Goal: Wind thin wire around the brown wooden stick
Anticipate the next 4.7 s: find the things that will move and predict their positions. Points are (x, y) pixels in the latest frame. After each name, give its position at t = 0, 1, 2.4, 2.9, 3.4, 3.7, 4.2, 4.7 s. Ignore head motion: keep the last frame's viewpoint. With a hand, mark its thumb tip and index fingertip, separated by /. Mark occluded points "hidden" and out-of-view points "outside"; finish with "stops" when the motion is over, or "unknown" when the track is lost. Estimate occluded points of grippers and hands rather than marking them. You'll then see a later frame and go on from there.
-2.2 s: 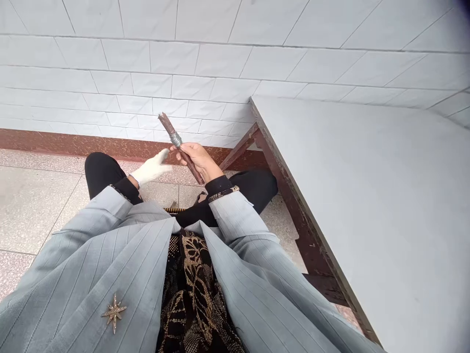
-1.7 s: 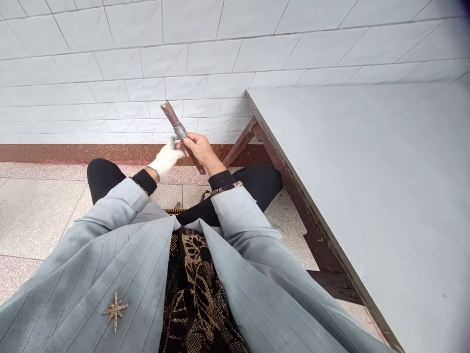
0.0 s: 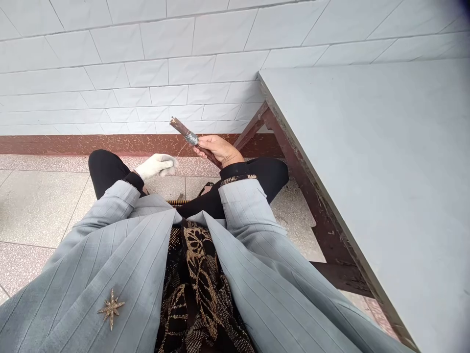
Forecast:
brown wooden stick with wire coil: (195, 142) (189, 156) (189, 151) (188, 159) (192, 153) (192, 145) (189, 159) (192, 157)
thin metal wire: (181, 150) (179, 159) (180, 158) (180, 156) (181, 155) stops
left hand: (175, 164)/(176, 166) (176, 162)/(177, 164) (178, 167)/(180, 172) (173, 160)/(171, 161) (175, 157)/(177, 161) (179, 163)/(180, 168) (174, 164)/(172, 166) (173, 153)/(175, 156)
right hand: (193, 142)/(195, 148) (187, 161)/(189, 164) (186, 156)/(191, 160) (189, 163)/(194, 166) (190, 157)/(192, 161) (187, 146)/(193, 150) (189, 163)/(194, 165) (192, 160)/(191, 163)

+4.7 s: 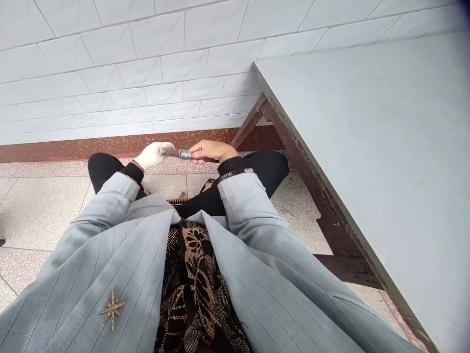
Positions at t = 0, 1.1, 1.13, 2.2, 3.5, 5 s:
brown wooden stick with wire coil: (189, 155) (188, 170) (188, 170) (189, 152) (191, 146) (189, 168)
thin metal wire: (179, 151) (179, 163) (179, 163) (181, 158) (181, 153) hidden
left hand: (171, 152)/(173, 155) (173, 158)/(174, 161) (172, 156)/(173, 159) (174, 168)/(175, 170) (174, 165)/(176, 169) (172, 166)/(172, 169)
right hand: (189, 158)/(189, 161) (188, 176)/(194, 174) (188, 177)/(194, 175) (189, 155)/(188, 156) (190, 149)/(190, 151) (186, 173)/(192, 171)

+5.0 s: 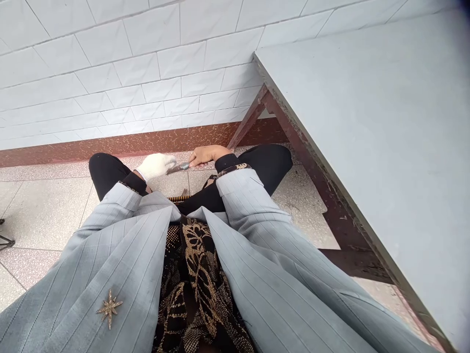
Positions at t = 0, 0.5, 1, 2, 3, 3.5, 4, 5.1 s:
brown wooden stick with wire coil: (189, 165) (189, 136) (189, 165) (188, 144) (191, 135) (189, 168) (191, 134) (191, 143)
thin metal wire: hidden (177, 147) (181, 162) (177, 151) (179, 145) (179, 163) (179, 146) (180, 148)
right hand: (187, 170)/(193, 168) (183, 138)/(187, 143) (191, 168)/(195, 169) (187, 148)/(190, 151) (184, 136)/(187, 141) (188, 172)/(195, 170) (185, 134)/(191, 139) (187, 148)/(189, 150)

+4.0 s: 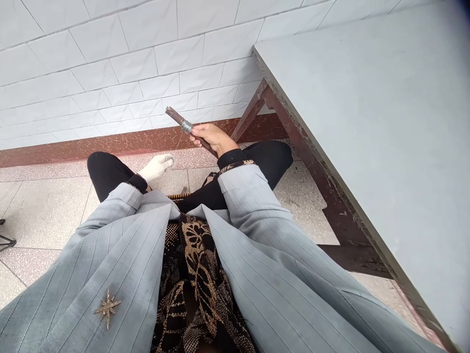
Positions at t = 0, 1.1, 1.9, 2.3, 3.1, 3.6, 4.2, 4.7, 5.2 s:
brown wooden stick with wire coil: (191, 131) (190, 140) (189, 159) (189, 147) (190, 153) (188, 158) (190, 142) (188, 166) (186, 150)
thin metal wire: (178, 143) (180, 145) hidden hidden hidden (177, 154) (178, 151) (176, 158) (177, 154)
right hand: (184, 131)/(191, 136) (186, 145)/(188, 147) (189, 164)/(193, 164) (186, 152)/(189, 154) (190, 157)/(194, 159) (185, 163)/(192, 162) (189, 145)/(191, 148) (187, 171)/(193, 169) (184, 155)/(189, 157)

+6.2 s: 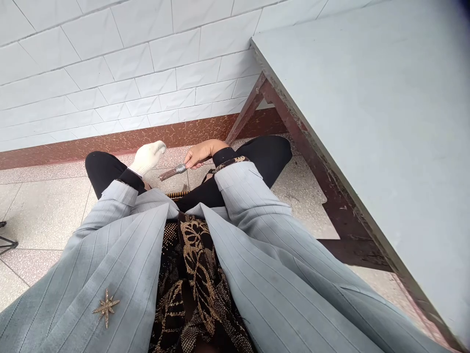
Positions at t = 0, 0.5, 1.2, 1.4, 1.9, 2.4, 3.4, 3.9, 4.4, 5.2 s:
brown wooden stick with wire coil: (186, 167) (183, 143) (186, 162) (185, 166) (183, 145) (190, 145) (185, 138) (186, 144) (186, 166) (187, 137)
thin metal wire: (173, 157) (173, 150) (176, 158) (175, 158) (174, 151) (177, 151) (176, 151) (175, 151) (175, 160) (175, 146)
left hand: (163, 149)/(164, 152) (169, 158)/(170, 163) (168, 156)/(168, 161) (168, 153)/(169, 157) (176, 158)/(174, 165) (168, 159)/(169, 164) unknown
right hand: (184, 173)/(192, 169) (178, 148)/(186, 152) (183, 169)/(193, 165) (184, 170)/(193, 167) (177, 148)/(185, 150) (188, 148)/(192, 151) (180, 142)/(186, 145) (184, 149)/(188, 152) (185, 173)/(193, 169) (183, 142)/(188, 145)

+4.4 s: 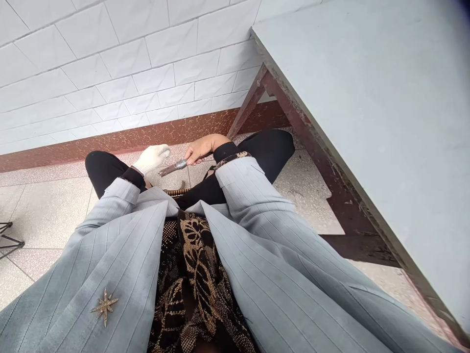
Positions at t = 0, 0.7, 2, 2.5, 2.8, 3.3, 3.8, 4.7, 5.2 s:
brown wooden stick with wire coil: (186, 163) (187, 134) (185, 134) (186, 156) (185, 160) (185, 132) (187, 145) (185, 131) (187, 148)
thin metal wire: (175, 157) (174, 143) (175, 144) (175, 152) (175, 156) (175, 143) (176, 151) (175, 141) (174, 150)
left hand: (167, 152)/(169, 156) (168, 155)/(169, 160) (170, 156)/(169, 162) (172, 159)/(172, 163) (172, 152)/(171, 156) (176, 155)/(173, 164) (172, 157)/(170, 163) (174, 153)/(173, 161) (169, 154)/(167, 160)
right hand: (185, 170)/(193, 166) (183, 139)/(187, 142) (178, 136)/(184, 140) (186, 161)/(193, 160) (182, 166)/(192, 164) (177, 130)/(183, 136) (185, 150)/(191, 150) (178, 132)/(185, 136) (184, 153)/(191, 152)

